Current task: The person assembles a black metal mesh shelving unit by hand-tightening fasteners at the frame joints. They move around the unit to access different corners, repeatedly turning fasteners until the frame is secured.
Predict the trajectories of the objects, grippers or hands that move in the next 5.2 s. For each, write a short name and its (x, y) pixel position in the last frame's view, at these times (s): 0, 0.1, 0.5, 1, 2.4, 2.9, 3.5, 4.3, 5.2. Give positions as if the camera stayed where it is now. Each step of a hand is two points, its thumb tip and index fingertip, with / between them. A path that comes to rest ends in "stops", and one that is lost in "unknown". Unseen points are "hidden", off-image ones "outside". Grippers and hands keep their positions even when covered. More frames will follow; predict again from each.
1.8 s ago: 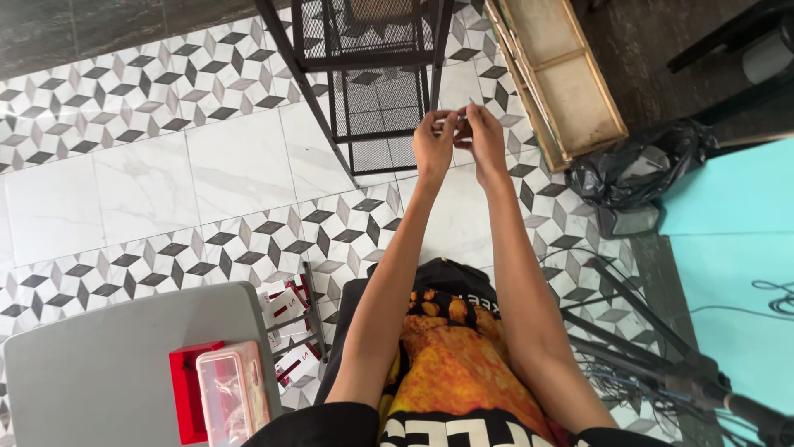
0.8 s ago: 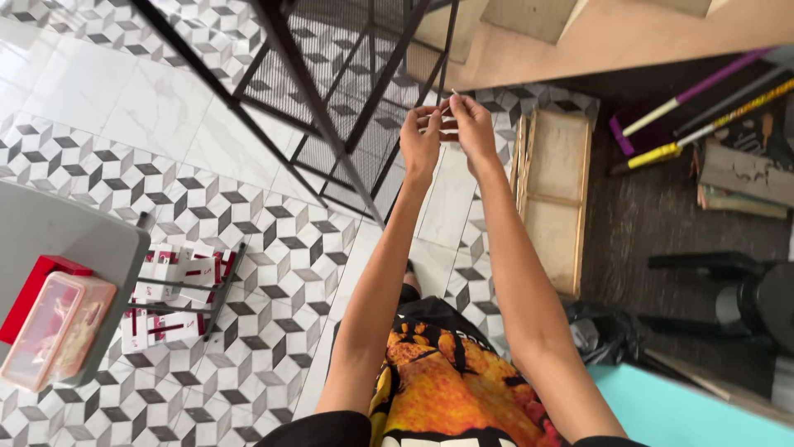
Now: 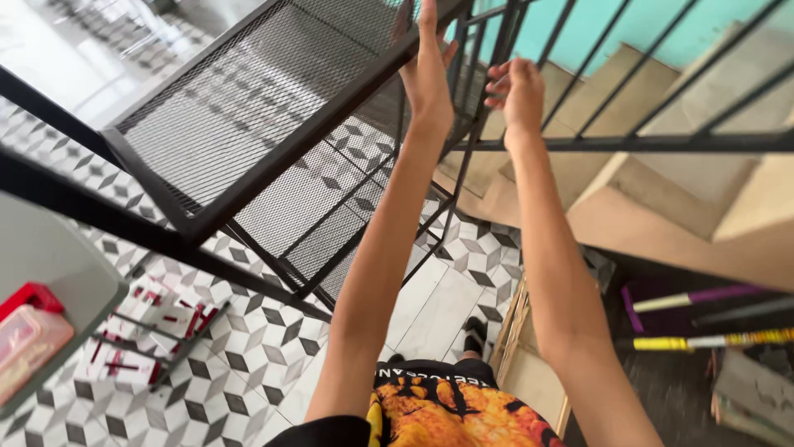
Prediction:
left hand: (427, 21)/(425, 8) (424, 13)/(423, 2) (398, 16)/(405, 24) (365, 35)/(373, 42) outside outside outside outside outside
right hand: (518, 61)/(504, 72) (532, 41)/(519, 51) (516, 19)/(503, 27) (506, 39)/(498, 53) outside outside outside outside outside

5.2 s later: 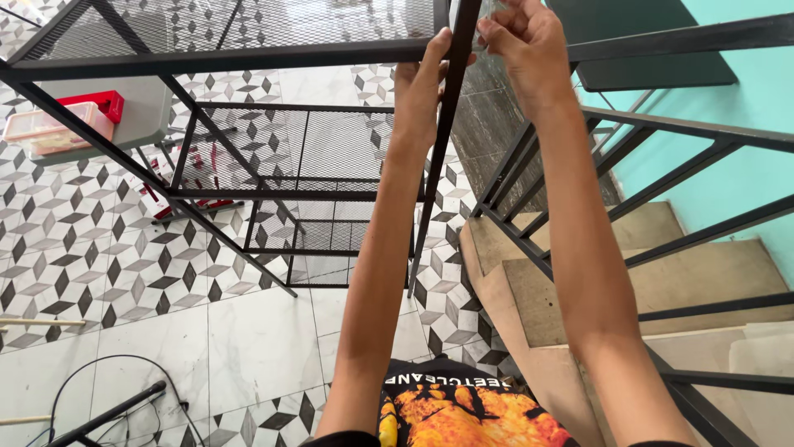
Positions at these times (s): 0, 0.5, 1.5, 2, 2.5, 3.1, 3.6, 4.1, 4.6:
small silver hex key: (488, 12) (492, 25) (488, 54) (482, 66) (485, 64) (484, 56) (483, 51) (500, 30) (490, 55)
left hand: (445, 39)/(456, 45) (443, 46)/(442, 59) (446, 49)/(450, 67) (447, 46)/(456, 57) (447, 45)/(457, 53) (446, 46)/(436, 42) (447, 47)/(442, 43) (441, 39)/(435, 44) (441, 42)/(431, 55)
right hand: (484, 27)/outside (483, 35)/(483, 23) (496, 38)/(486, 74) (476, 79)/(476, 101) (503, 50)/(488, 59) (480, 52)/(482, 60) (493, 38)/(485, 69) (491, 34)/(493, 31) (511, 22)/(497, 50)

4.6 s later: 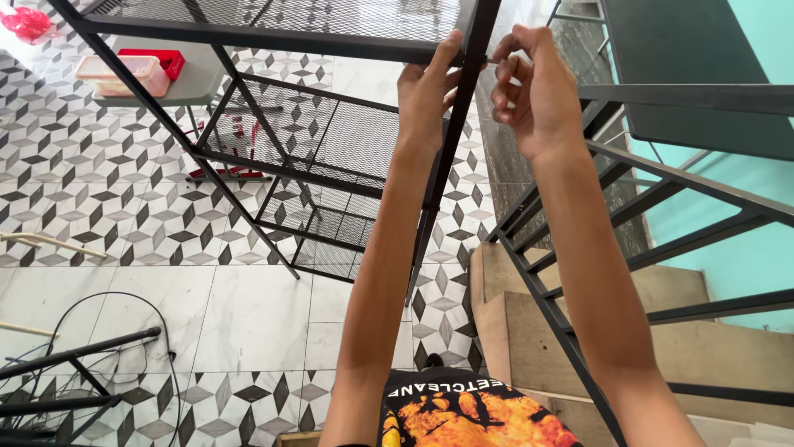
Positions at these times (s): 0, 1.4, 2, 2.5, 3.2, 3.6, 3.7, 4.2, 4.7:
small silver hex key: (499, 61) (496, 54) (513, 35) (493, 54) (501, 75) (502, 58) (500, 57) (509, 56) (491, 50)
left hand: (455, 40)/(450, 55) (455, 37)/(454, 49) (457, 37)/(460, 51) (455, 37)/(463, 51) (461, 39)/(474, 46) stops
right hand: (525, 30)/(507, 57) (518, 51)/(497, 62) (503, 26)/(521, 7) (519, 42)/(507, 56) (496, 100)/(487, 95) (500, 61)/(488, 58) (500, 55)/(490, 50) (508, 23)/(516, 16) (496, 33)/(506, 21)

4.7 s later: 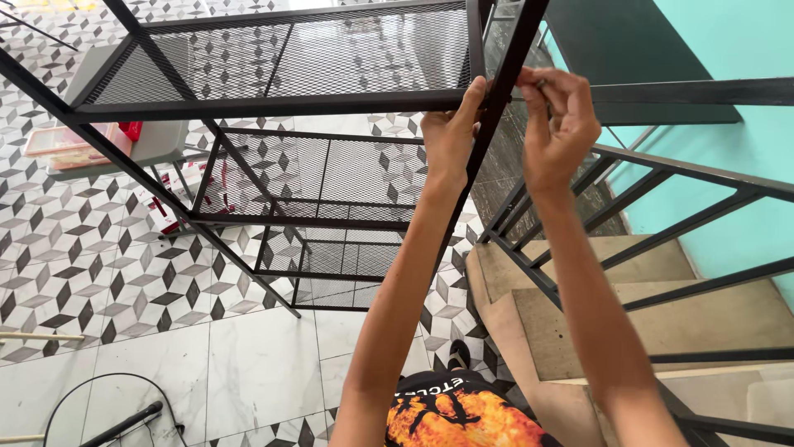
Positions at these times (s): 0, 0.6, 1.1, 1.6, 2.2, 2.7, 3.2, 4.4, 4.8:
small silver hex key: (524, 98) (524, 102) (521, 103) (520, 100) (517, 98) (537, 63) (521, 101) hidden (506, 35)
left hand: (480, 83)/(488, 90) (479, 84)/(487, 88) (476, 84)/(486, 89) (477, 86)/(487, 90) (476, 87)/(483, 93) (478, 89)/(483, 99) (477, 89)/(482, 103) (485, 79)/(511, 90) (533, 163)/(522, 162)
right hand: (527, 83)/(536, 72) (553, 101)/(540, 110) (537, 95)/(535, 112) (514, 117)/(510, 126) (526, 81)/(510, 92) (521, 67)/(527, 59) (524, 116)/(527, 115) (548, 98)/(535, 91) (516, 30)/(513, 35)

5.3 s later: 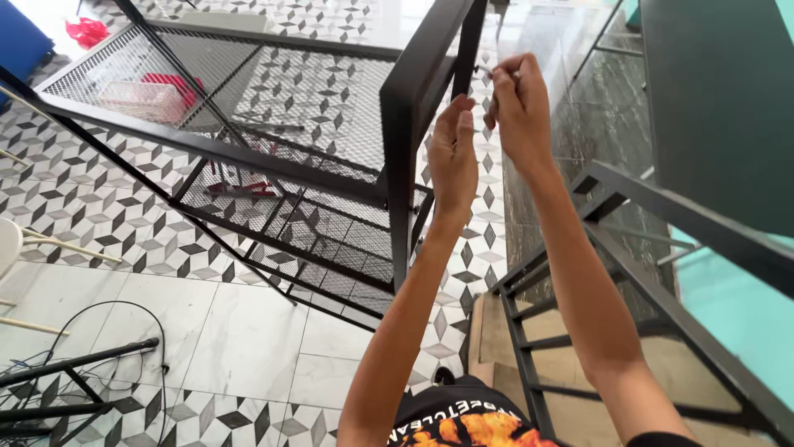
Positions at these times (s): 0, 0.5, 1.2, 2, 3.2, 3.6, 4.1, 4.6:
left hand: (466, 115)/(467, 99) (472, 82)/(486, 70) (473, 64)/(489, 63) (482, 57)/(495, 55) (493, 62)/(491, 64) stops
right hand: (499, 71)/(497, 76) (491, 63)/(491, 67) (511, 78)/(498, 95) (516, 83)/(508, 83) (512, 62)/(513, 92) (511, 64)/(505, 86) (508, 69)/(519, 73) (520, 65)/(512, 93)

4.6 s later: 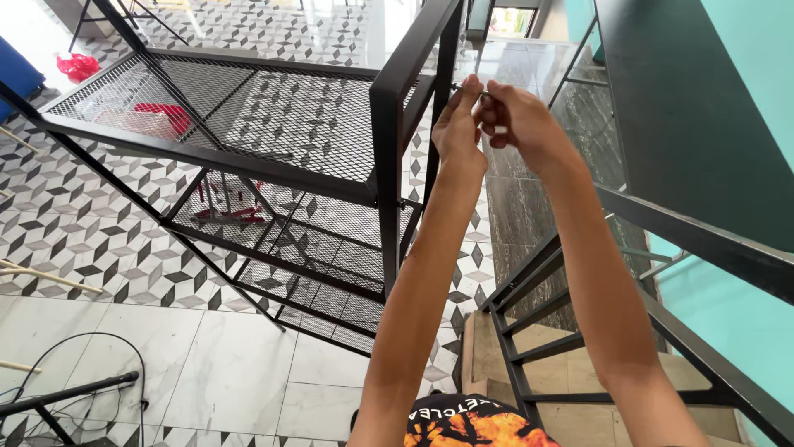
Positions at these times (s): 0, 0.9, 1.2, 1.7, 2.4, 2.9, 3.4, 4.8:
left hand: (474, 82)/(474, 87) (469, 81)/(476, 82) (473, 84)/(472, 89) (470, 85)/(470, 89) (327, 187)/(329, 184) (361, 168)/(391, 169) (361, 168)/(393, 173) (363, 170)/(392, 177)
right hand: (495, 85)/(490, 110) (489, 95)/(490, 92) (492, 93)/(489, 91) (498, 80)/(497, 111) (490, 86)/(506, 109) (495, 80)/(499, 107) (498, 84)/(502, 104) (494, 94)/(487, 96)

